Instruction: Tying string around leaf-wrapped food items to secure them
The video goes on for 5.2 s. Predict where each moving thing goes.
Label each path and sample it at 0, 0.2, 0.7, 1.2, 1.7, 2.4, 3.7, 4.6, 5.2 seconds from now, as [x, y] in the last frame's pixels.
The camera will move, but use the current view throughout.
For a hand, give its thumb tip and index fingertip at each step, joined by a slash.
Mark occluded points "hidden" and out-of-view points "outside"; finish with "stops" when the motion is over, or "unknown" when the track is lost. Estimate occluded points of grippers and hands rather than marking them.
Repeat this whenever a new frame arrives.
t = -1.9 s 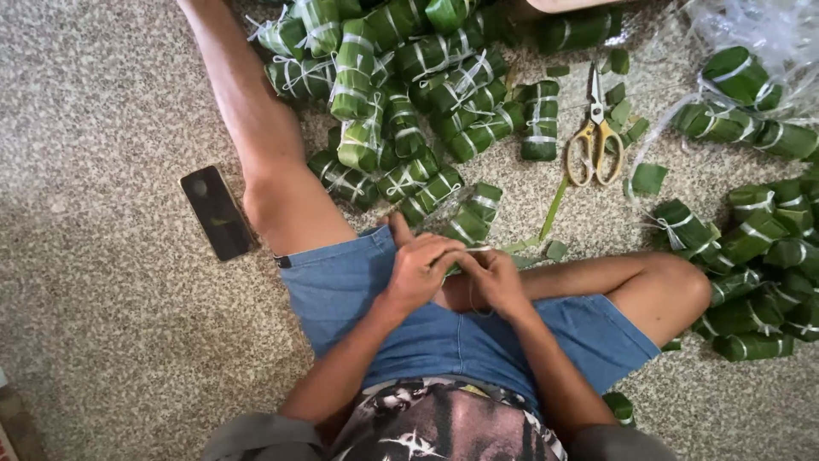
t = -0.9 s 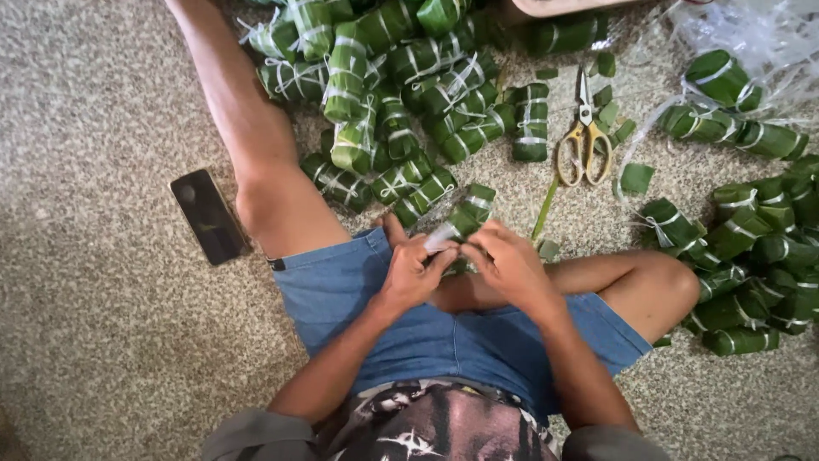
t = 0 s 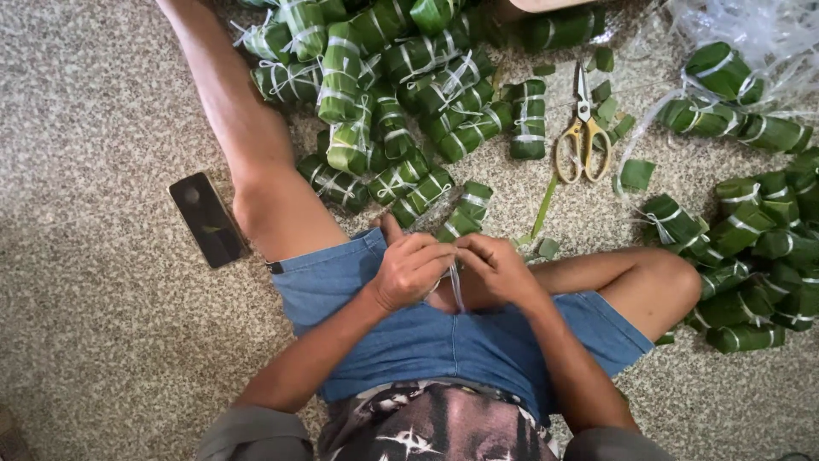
banana-leaf roll tied with string: [450, 251] [445, 256] [447, 260] [439, 258] [443, 259] [437, 255] [439, 266] [318, 203] [177, 69]
left hand: [449, 257]/[453, 260] [451, 250]/[449, 248] [448, 249]/[444, 249] [434, 239]/[435, 241] [450, 251]/[449, 255] [443, 252]/[438, 256] [432, 266]/[432, 267] [296, 200]/[295, 182] [187, 90]/[154, 47]
right hand: [457, 254]/[454, 256] [469, 257]/[472, 260] [494, 252]/[495, 271] [469, 254]/[469, 273] [459, 266]/[461, 272] [450, 256]/[458, 255] [448, 237]/[452, 230] [590, 226]/[590, 223] [583, 229]/[585, 222]

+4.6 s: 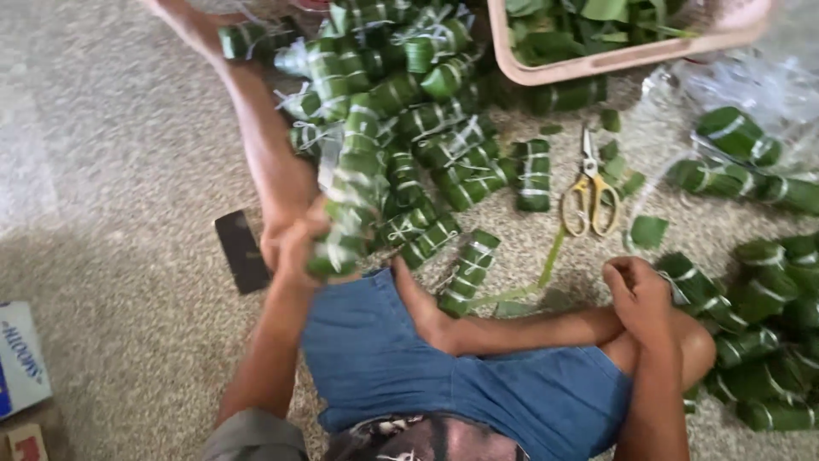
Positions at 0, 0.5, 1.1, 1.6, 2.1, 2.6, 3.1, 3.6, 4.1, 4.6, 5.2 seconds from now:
banana-leaf roll tied with string: [343, 230] [240, 115] [408, 233] [362, 258] [148, 126] [171, 133] [186, 114] stops
banana-leaf roll tied with string: [468, 273] [468, 273] [459, 269] [336, 247] [169, 134] [196, 121] [217, 100] stops
white plastic string: hidden hidden hidden hidden hidden hidden [778, 156] [533, 272] [493, 306] [379, 310] [389, 314]
left hand: [326, 226]/[327, 211] [244, 131]/[224, 97] [418, 248]/[401, 209] [356, 275]/[367, 253] [141, 122]/[158, 113] [191, 127]/[179, 138] [289, 198]/[277, 183] [530, 272]/[543, 276] [409, 190]/[431, 195] [348, 243]/[360, 247] [351, 238]/[353, 224]
right hand: [608, 269]/[609, 267] [600, 272]/[603, 266] [463, 279]/[517, 250] [355, 306]/[365, 262] [533, 308]/[541, 293] [752, 303]/[768, 295] [763, 155]/[781, 153] [525, 296]/[528, 294] [588, 389]/[589, 387] outside outside

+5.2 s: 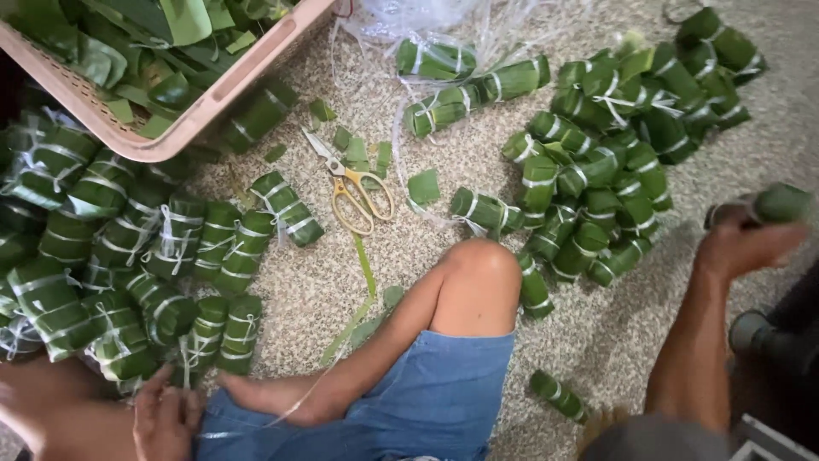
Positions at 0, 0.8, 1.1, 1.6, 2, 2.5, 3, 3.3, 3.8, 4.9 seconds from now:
banana-leaf roll with loose flap: [761, 209] outside outside outside outside outside outside outside outside outside
white plastic string: [269, 420] [307, 365] [294, 406] [323, 391] [353, 365] [333, 396] [332, 406] [346, 388] [360, 362] [354, 364]
left hand: [169, 391]/[167, 372] [283, 373]/[299, 348] [193, 374]/[227, 351] [264, 384]/[272, 343] [303, 435]/[294, 376] [310, 436]/[292, 365] [317, 401]/[292, 371] [316, 399]/[275, 365] [293, 369]/[267, 346] [293, 375]/[318, 363]
right hand: [777, 214]/[782, 207] [321, 361]/[305, 326] [323, 391]/[310, 386] [347, 325]/[327, 311] [325, 333]/[325, 307] [322, 372]/[293, 342] [312, 389]/[287, 339] [327, 398]/[313, 314] [331, 383]/[322, 331] [327, 382]/[310, 334]

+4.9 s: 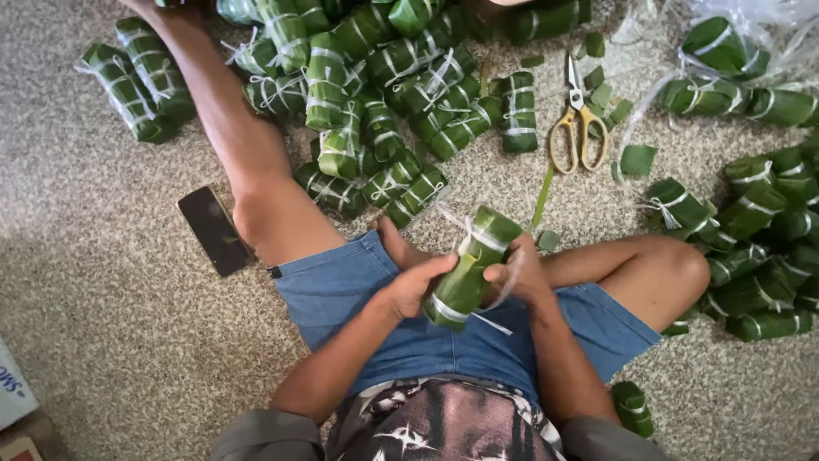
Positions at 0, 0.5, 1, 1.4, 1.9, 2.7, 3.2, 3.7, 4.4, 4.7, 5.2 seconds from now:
banana-leaf roll with loose flap: [471, 266] [428, 230] [433, 247] [448, 263] [438, 258] [456, 261] [442, 233] [478, 287] [445, 232] [469, 229] [457, 242]
white plastic string: [509, 279] [466, 267] [471, 240] [478, 253] [486, 242] [494, 279] [496, 260] [492, 291] [475, 241] [458, 256] [446, 241]
left hand: [454, 257]/[469, 261] [407, 211]/[438, 215] [417, 240]/[439, 239] [436, 273]/[451, 249] [440, 269]/[448, 235] [447, 282]/[459, 246] [446, 252]/[442, 217] [479, 313]/[468, 283] [454, 242]/[445, 225] [469, 251]/[456, 211] [431, 185]/[440, 197]
right hand: [482, 279]/[475, 234] [472, 283]/[479, 251] [459, 253]/[464, 254] [465, 263]/[465, 256] [503, 230]/[503, 224] [501, 258]/[501, 244] [525, 286]/[524, 282] [480, 274]/[484, 276] [480, 248]/[478, 248] [461, 237]/[469, 237] [451, 258]/[468, 240]

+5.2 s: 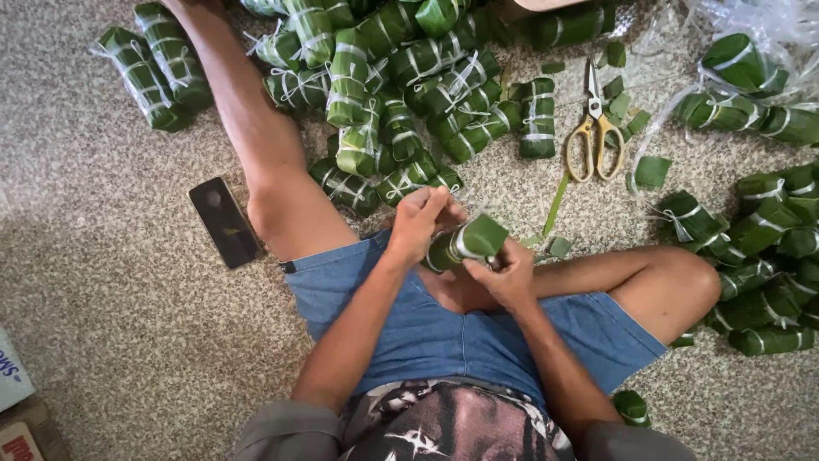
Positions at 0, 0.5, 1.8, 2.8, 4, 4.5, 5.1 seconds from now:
banana-leaf roll with loose flap: [466, 245] [464, 241] [491, 228] [486, 227] [490, 234] stops
white plastic string: [454, 243] [453, 245] [500, 218] [518, 221] [462, 256] [461, 262] [472, 218]
left hand: [442, 186]/[450, 200] [433, 172]/[439, 183] [496, 209]/[504, 203] [494, 222]/[499, 219] [495, 235]/[494, 235] [499, 224]/[499, 233] [488, 216]/[486, 218]
right hand: [459, 261]/[477, 243] [462, 259]/[488, 260] [507, 232]/[505, 236] [581, 236]/[570, 198] [515, 231]/[515, 229] [504, 226]/[511, 226] [516, 234]/[522, 242]

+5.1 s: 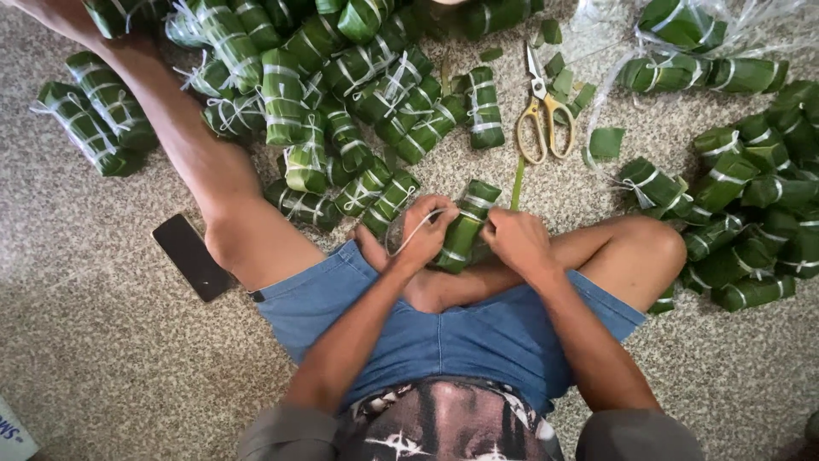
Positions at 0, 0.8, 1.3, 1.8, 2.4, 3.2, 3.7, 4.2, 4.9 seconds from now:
banana-leaf roll with loose flap: [466, 227] [462, 233] [459, 232] [457, 231] [460, 228] [461, 227] [457, 228] [462, 227] [446, 232]
white plastic string: [442, 215] [471, 215] [470, 214] [461, 212] [465, 213] [466, 217] [463, 216] [480, 185] [447, 169]
yellow-handled scissors: [541, 106] [541, 106] [541, 106] [541, 106] [541, 106] [541, 106] [541, 106] [544, 99] [566, 235]
left hand: [456, 212]/[453, 213] [472, 222]/[475, 219] [466, 220]/[467, 217] [457, 216]/[455, 211] [459, 216]/[463, 214] [461, 220]/[460, 220] [456, 223]/[454, 214] [466, 219]/[467, 216] [457, 200]/[457, 194]
right hand: [488, 224]/[496, 231] [483, 216]/[485, 229] [480, 215]/[475, 202] [461, 218]/[466, 217] [466, 220]/[472, 217] [470, 221]/[468, 219] [475, 213]/[478, 208] [537, 133]/[556, 130] [556, 269]/[589, 236]

